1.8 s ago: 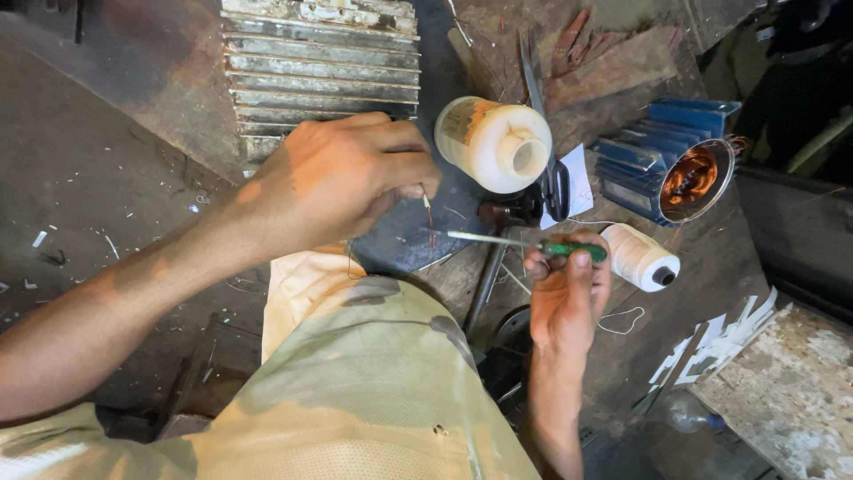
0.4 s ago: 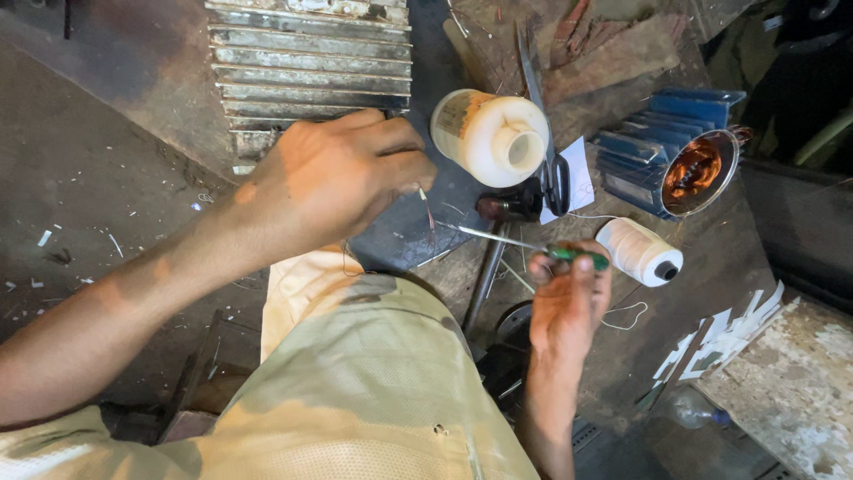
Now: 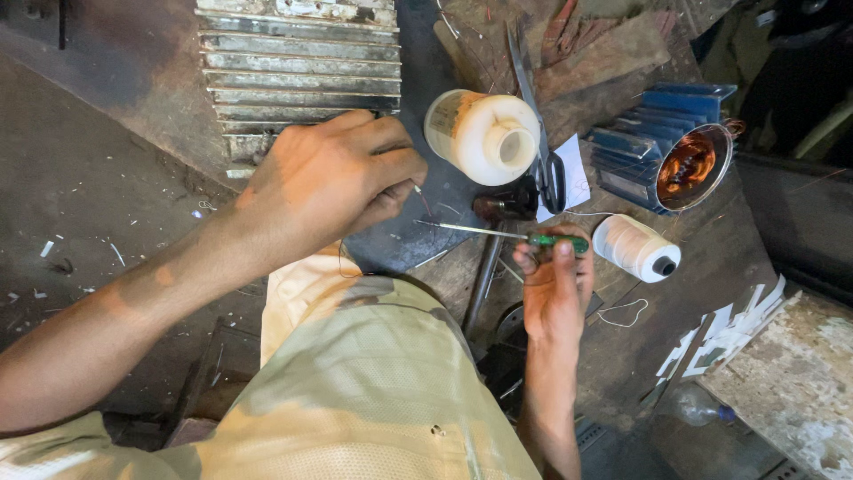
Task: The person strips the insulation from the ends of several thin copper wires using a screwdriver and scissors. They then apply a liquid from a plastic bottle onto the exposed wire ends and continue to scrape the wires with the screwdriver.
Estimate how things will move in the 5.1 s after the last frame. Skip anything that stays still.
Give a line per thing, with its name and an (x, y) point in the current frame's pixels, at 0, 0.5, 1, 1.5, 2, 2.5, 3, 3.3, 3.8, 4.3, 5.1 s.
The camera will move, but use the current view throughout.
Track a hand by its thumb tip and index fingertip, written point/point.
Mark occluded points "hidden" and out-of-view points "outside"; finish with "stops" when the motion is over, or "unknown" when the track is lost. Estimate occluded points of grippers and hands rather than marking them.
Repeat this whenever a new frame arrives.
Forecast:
green-handled screwdriver: (514, 236) (525, 237) (518, 224) (553, 284) (458, 281) (436, 298) (428, 287) (422, 271) (396, 269) (399, 279) (423, 255)
copper wire lead in cream sleeve: hidden hidden hidden (345, 233) (353, 228) (338, 235) (335, 233) (337, 236) (354, 218) stops
left hand: (398, 190)/(409, 175) (401, 198)/(411, 178) (398, 199)/(410, 183) (322, 273)/(316, 257) (324, 326)/(326, 307) (303, 340)/(300, 319) (305, 338)/(296, 319) (316, 339)/(304, 322) (315, 319)/(332, 309) (315, 318)/(331, 313) (322, 320)/(314, 307)
right hand: (565, 246)/(561, 231) (584, 250)/(580, 234) (573, 236)/(566, 220) (591, 306)/(588, 286) (501, 304)/(503, 286) (462, 316)/(463, 297) (447, 305)/(443, 282) (445, 292)/(441, 272) (419, 290)/(412, 271) (423, 283)/(416, 274) (440, 276)/(434, 255)

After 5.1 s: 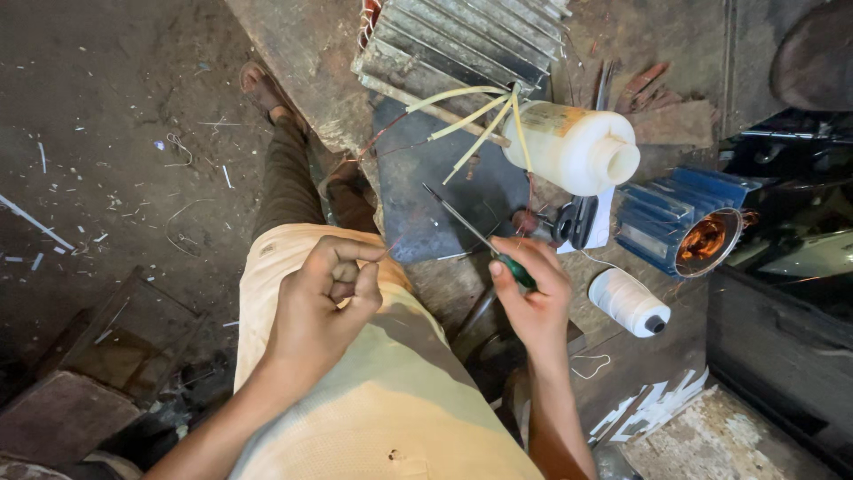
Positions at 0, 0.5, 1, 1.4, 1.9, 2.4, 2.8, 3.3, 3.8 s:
green-handled screwdriver: (485, 241) (479, 250) (490, 256) (474, 249) (466, 259) (472, 245) (471, 243) (477, 257) (468, 261)
left hand: (375, 274)/(371, 257) (371, 269)/(378, 257) (375, 317)/(379, 257) (372, 299)/(379, 261) (374, 287)/(374, 260) (375, 279)/(375, 260) (359, 280)/(366, 273) (361, 269)/(376, 268) (369, 269)/(377, 266)
right hand: (495, 267)/(499, 244) (491, 268)/(488, 249) (504, 286)/(507, 259) (503, 274)/(500, 251) (495, 284)/(493, 263) (493, 272)/(491, 251) (483, 267)/(486, 245) (483, 278)/(493, 258) (480, 287)/(489, 267)

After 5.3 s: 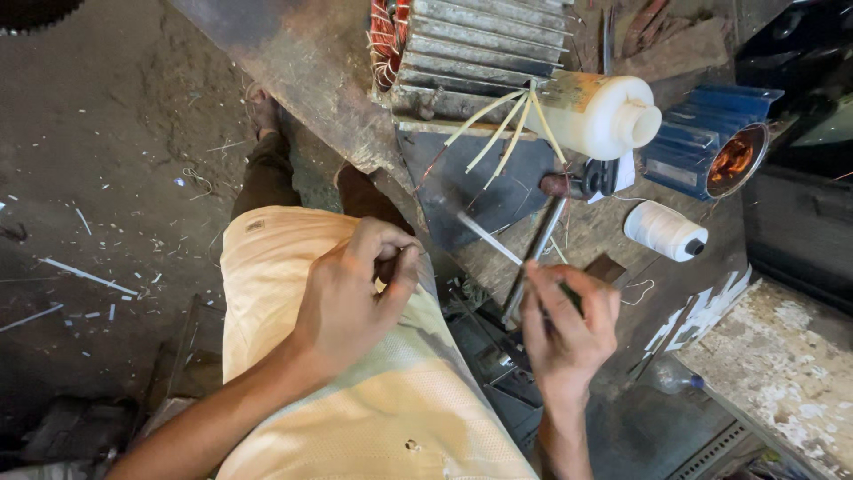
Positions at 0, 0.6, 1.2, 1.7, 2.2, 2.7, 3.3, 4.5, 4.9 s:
green-handled screwdriver: (517, 261) (504, 260) (476, 242) (460, 232) (465, 247) (479, 232) (503, 252) (489, 239) (501, 246)
right hand: (527, 284)/(534, 262) (513, 277)/(521, 265) (490, 275)/(503, 255) (477, 264)/(487, 246) (478, 271)/(480, 252) (485, 255)/(496, 238) (513, 276)/(527, 262) (504, 264)/(515, 253) (512, 274)/(525, 257)

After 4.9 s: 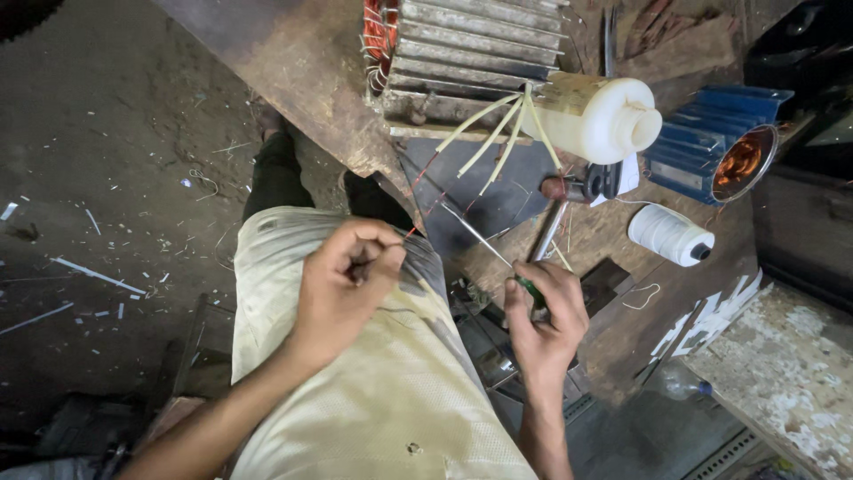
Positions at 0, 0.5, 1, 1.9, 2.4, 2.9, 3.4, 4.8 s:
green-handled screwdriver: (497, 253) (513, 259) (534, 264) (640, 203) (721, 157) (703, 226) (662, 231) (501, 266)
left hand: (399, 255)/(396, 242) (389, 276)/(411, 249) (382, 276)/(402, 251) (396, 261)/(400, 245) (395, 262)/(398, 250) (401, 262)/(394, 241) (403, 263)/(400, 250) (406, 276)/(407, 254)
right hand: (508, 281)/(521, 265) (519, 288)/(531, 270) (559, 304)/(573, 291) (651, 163)/(665, 133) (764, 197)/(777, 179) (735, 277)/(749, 254) (672, 270)/(689, 262) (525, 294)/(536, 277)

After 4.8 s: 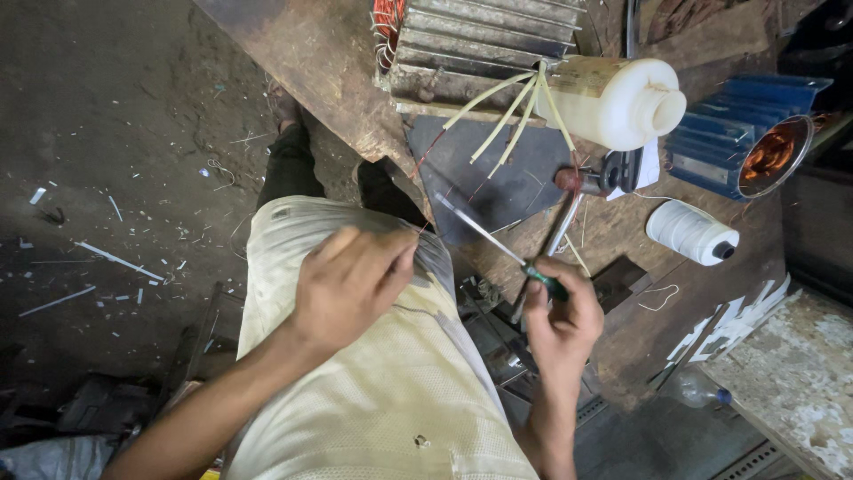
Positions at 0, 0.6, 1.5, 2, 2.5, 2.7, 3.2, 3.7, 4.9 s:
green-handled screwdriver: (509, 253) (521, 251) (541, 237) (508, 246) (546, 246) (528, 252) (508, 237) (483, 227) (470, 209)
copper wire lead in cream sleeve: (446, 125) (446, 125) (446, 125) (446, 125) (446, 125) (451, 116) (448, 150) (441, 135) (437, 125)
left hand: (408, 257)/(409, 233) (401, 267)/(423, 234) (412, 273)/(424, 237) (401, 238)/(408, 236) (396, 225)/(380, 183) (406, 186)/(408, 157) (404, 195)/(386, 193) (396, 192)/(389, 189) (381, 178)/(376, 169)
right hand: (534, 283)/(545, 265) (547, 276)/(557, 260) (563, 269)/(572, 255) (538, 272)/(547, 257) (570, 279)/(585, 272) (555, 288)/(571, 277) (536, 272)/(547, 258) (505, 260)/(515, 246) (493, 252)/(508, 240)

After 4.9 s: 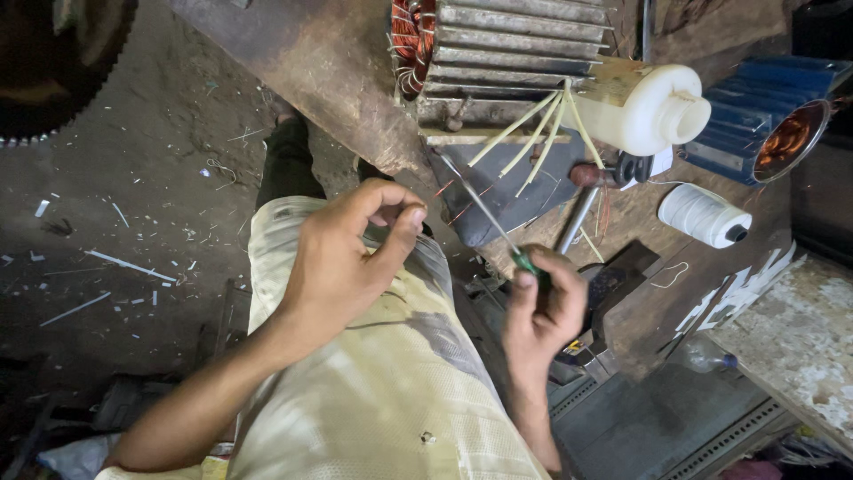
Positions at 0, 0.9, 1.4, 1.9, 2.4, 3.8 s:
green-handled screwdriver: (498, 228) (511, 261) (512, 264) (508, 264) (509, 266) (524, 240)
right hand: (523, 269)/(538, 257) (537, 296)/(551, 287) (542, 301)/(558, 289) (540, 300)/(555, 287) (538, 314)/(556, 297) (545, 282)/(560, 271)

